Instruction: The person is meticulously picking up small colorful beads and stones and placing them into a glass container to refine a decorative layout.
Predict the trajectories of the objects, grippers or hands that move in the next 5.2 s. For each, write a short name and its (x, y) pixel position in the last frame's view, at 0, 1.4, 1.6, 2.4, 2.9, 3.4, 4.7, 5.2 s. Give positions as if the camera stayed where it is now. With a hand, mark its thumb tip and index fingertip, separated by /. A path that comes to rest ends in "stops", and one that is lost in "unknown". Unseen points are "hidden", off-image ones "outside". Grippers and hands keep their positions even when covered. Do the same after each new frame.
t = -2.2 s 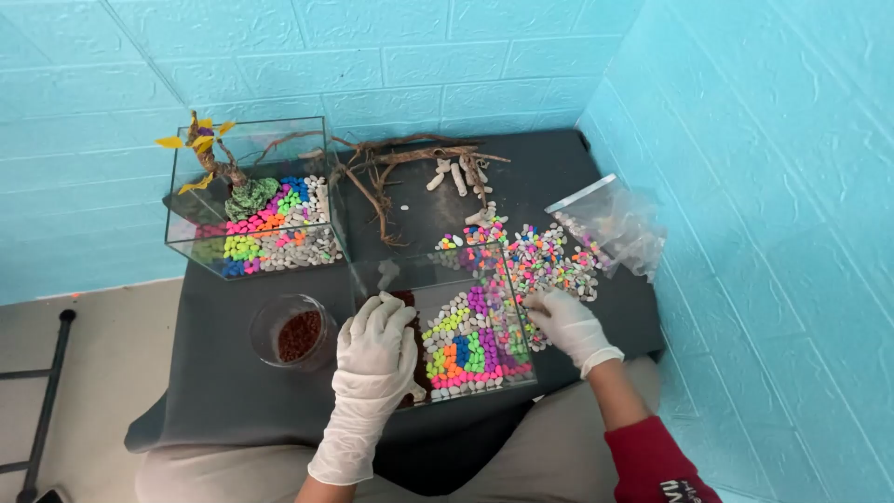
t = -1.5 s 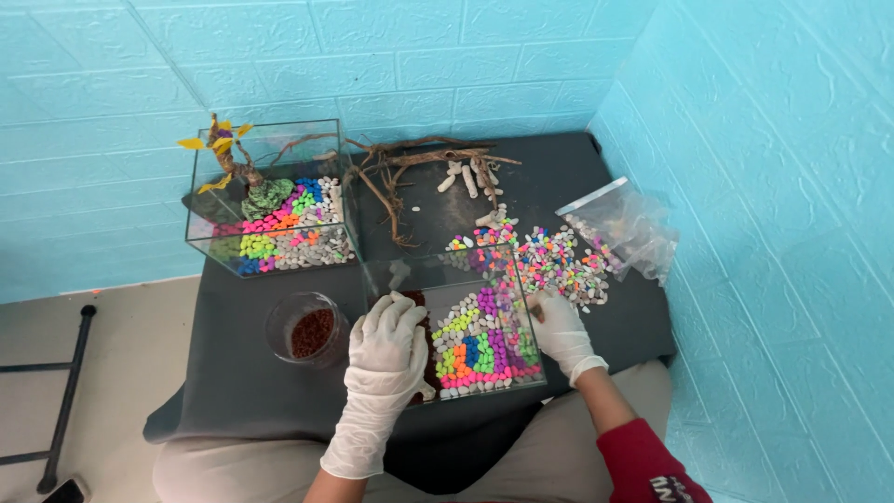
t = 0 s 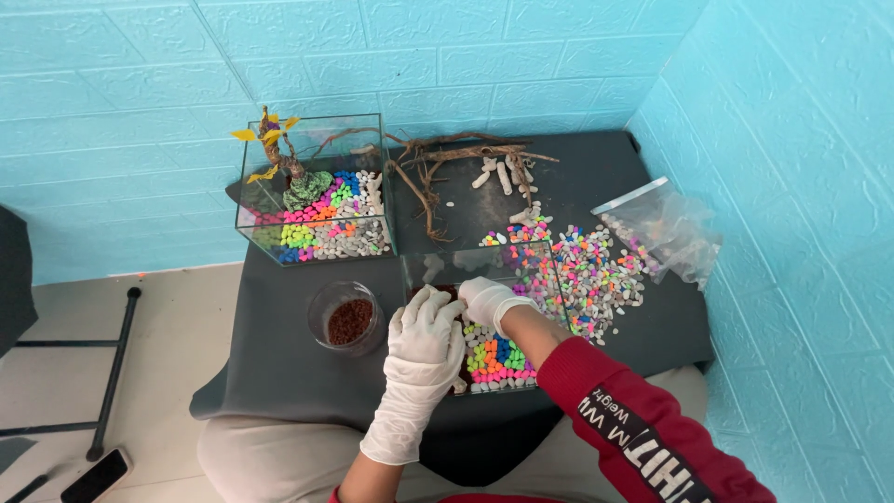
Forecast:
right hand: (465, 315)/(467, 311) (603, 308)/(604, 299) (591, 316)/(590, 305) (595, 300)/(597, 294) (474, 308)/(474, 307) (467, 311)/(467, 307) (465, 309)/(474, 311) (523, 270)/(515, 261)

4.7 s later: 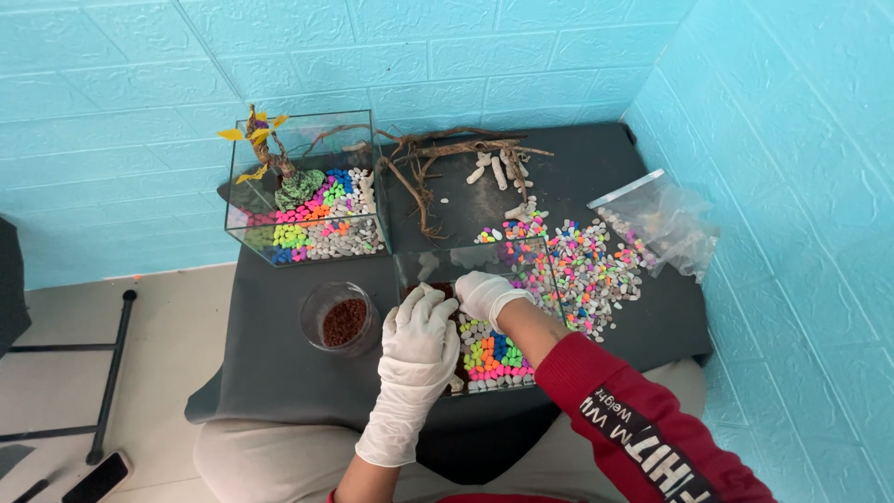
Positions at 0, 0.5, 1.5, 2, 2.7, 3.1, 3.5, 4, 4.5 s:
right hand: (460, 307)/(469, 309) (516, 268)/(508, 258) (585, 308)/(589, 298) (586, 302)/(589, 300) (577, 297)/(582, 293) (591, 280)/(594, 276) (474, 306)/(479, 303) (469, 300)/(470, 301) (470, 300)/(473, 298)

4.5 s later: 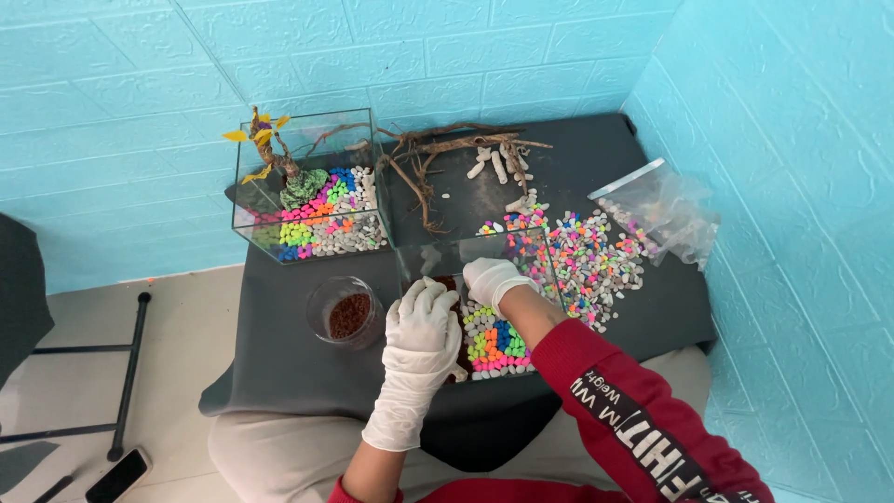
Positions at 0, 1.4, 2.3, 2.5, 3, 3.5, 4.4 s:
small white pebble: hidden hidden (585, 285) (563, 270) hidden hidden hidden
left hand: (449, 312)/(455, 294) (450, 311)/(455, 291) (452, 308)/(455, 288) (502, 305)/(494, 280) (525, 283)/(522, 280) (475, 279)/(474, 285) (472, 286)/(470, 291)
right hand: (473, 293)/(477, 290) (591, 278)/(590, 267) (590, 289)/(590, 283) (568, 274)/(566, 262) (575, 259)/(573, 245) (578, 298)/(581, 288) (578, 300)/(581, 290)

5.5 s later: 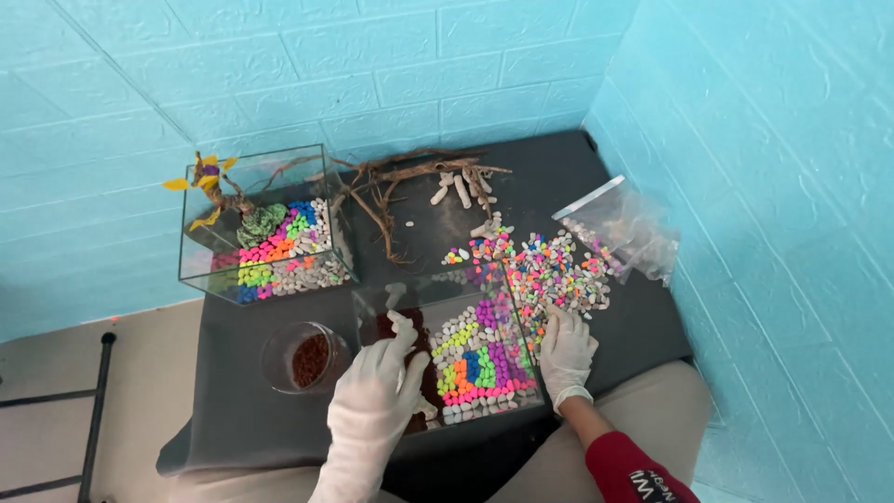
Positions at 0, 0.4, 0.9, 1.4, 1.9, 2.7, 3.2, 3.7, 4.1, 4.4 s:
left hand: (419, 355)/(409, 328) (408, 367)/(404, 346) (399, 371)/(401, 348) (398, 368)/(403, 351) stops
right hand: (555, 321)/(548, 307) (549, 321)/(543, 308) (556, 316)/(546, 303) (556, 276)/(553, 258) (552, 261)/(553, 259) (450, 318)/(443, 323) (455, 322)/(445, 325) (453, 325)/(447, 330) (436, 323)/(445, 334) (509, 286)/(493, 269)

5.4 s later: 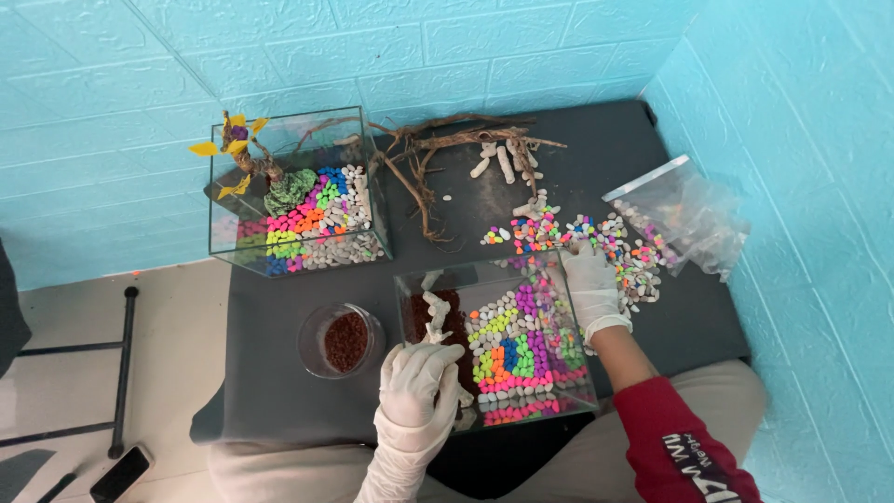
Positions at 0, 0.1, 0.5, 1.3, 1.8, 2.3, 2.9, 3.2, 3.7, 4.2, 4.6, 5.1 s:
small orange pebble: hidden hidden (591, 238) hidden hidden (478, 306) stops
small orange pebble: hidden hidden hidden hidden hidden hidden hidden hidden (608, 256) (495, 295) hidden hidden
right hand: (549, 268)/(567, 266) (548, 271)/(568, 265) (586, 245)/(587, 243) (485, 302)/(478, 306) (499, 305)/(491, 308) (478, 299)/(470, 291) (621, 260)/(609, 251) (611, 254)/(616, 244) (609, 255)/(608, 257) (502, 296)/(491, 293) (485, 295)/(484, 301) (483, 293)/(483, 300)

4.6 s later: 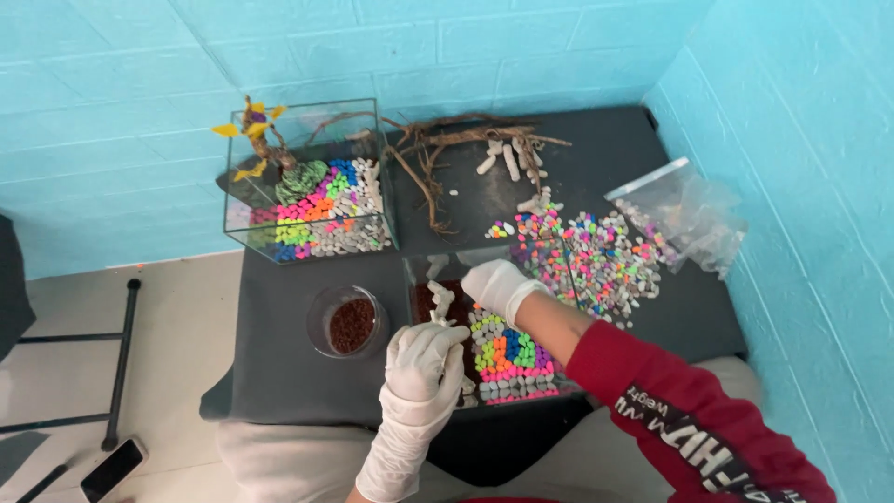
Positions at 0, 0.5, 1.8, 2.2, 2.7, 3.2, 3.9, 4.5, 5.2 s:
small orange pebble: hidden hidden hidden hidden (631, 243) hidden hidden hidden (503, 286)
right hand: (487, 292)/(485, 299) (484, 293)/(483, 300) (672, 226)/(677, 234) (640, 252)/(633, 252) (633, 245)/(633, 255) (500, 284)/(496, 286) (511, 319)/(497, 304) (492, 294)/(483, 291) (601, 247)/(595, 236)

